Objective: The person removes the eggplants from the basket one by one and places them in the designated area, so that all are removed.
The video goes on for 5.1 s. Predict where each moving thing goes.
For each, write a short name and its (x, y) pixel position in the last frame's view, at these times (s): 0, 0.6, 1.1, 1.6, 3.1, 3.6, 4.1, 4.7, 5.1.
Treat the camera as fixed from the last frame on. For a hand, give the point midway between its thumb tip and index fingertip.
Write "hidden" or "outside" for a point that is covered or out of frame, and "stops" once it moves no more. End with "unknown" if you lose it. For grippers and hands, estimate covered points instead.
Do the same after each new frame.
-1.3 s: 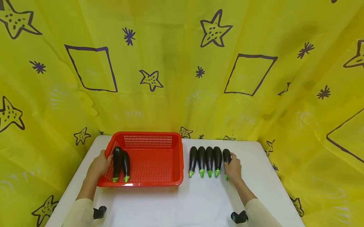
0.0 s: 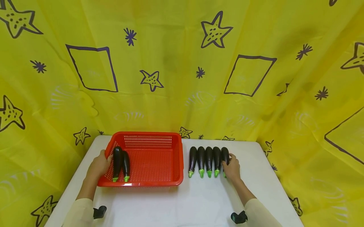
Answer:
right hand: (231, 158) (229, 157) (224, 163) (221, 169) (192, 168) (183, 166) (175, 164) (162, 158) (155, 154)

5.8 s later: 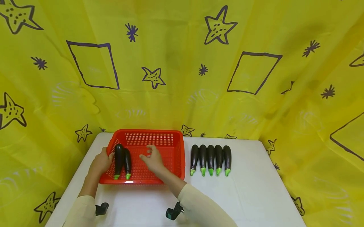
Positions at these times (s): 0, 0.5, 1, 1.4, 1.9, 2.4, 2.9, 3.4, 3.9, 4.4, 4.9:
dark purple eggplant with green stem: (128, 163) (128, 163) (128, 163) (128, 163) (128, 163) (127, 163) (132, 163) (138, 161) (143, 160) (147, 161) (151, 160)
right hand: (145, 151) (140, 153) (139, 154) (136, 156) (130, 157) (130, 159) (135, 156) (140, 154) (145, 153) (149, 153) (153, 152)

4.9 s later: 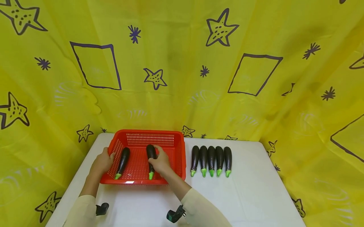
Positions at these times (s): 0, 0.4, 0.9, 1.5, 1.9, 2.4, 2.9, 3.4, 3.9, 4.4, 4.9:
dark purple eggplant with green stem: (152, 160) (155, 160) (162, 159) (165, 165) (168, 168) (179, 170) (188, 176) (199, 181) (213, 187) (222, 190) (234, 188)
right hand: (154, 152) (158, 152) (165, 152) (167, 157) (171, 159) (183, 163) (193, 169) (203, 175) (218, 181) (228, 184) (240, 183)

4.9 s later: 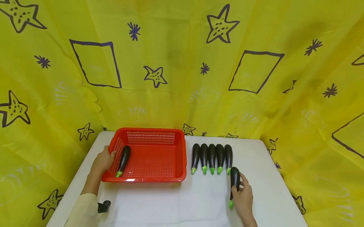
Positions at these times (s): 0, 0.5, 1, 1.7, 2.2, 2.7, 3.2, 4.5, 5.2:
dark purple eggplant with green stem: (234, 185) (239, 179) (241, 172) (238, 161) stops
right hand: (241, 181) (245, 174) (246, 167) (244, 156) (242, 155) (243, 154) (238, 152) (218, 169) (204, 169)

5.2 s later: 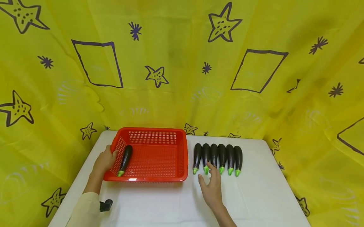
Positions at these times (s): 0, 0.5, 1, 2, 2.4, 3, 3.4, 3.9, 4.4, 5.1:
right hand: (206, 170) (196, 167) (185, 165) (167, 158) (163, 154) (153, 148) (148, 148) (142, 147) (138, 150) (131, 153)

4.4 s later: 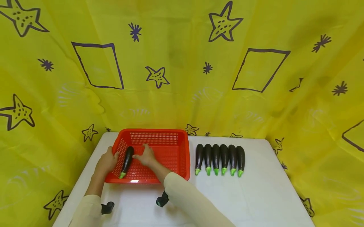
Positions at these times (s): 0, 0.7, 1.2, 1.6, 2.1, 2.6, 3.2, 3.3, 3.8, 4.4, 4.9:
dark purple eggplant with green stem: (127, 161) (127, 161) (127, 162) (130, 162) (133, 161) (144, 159) (149, 157) (150, 158) (154, 161) (163, 161) (173, 165)
right hand: (140, 151) (133, 155) (130, 156) unknown

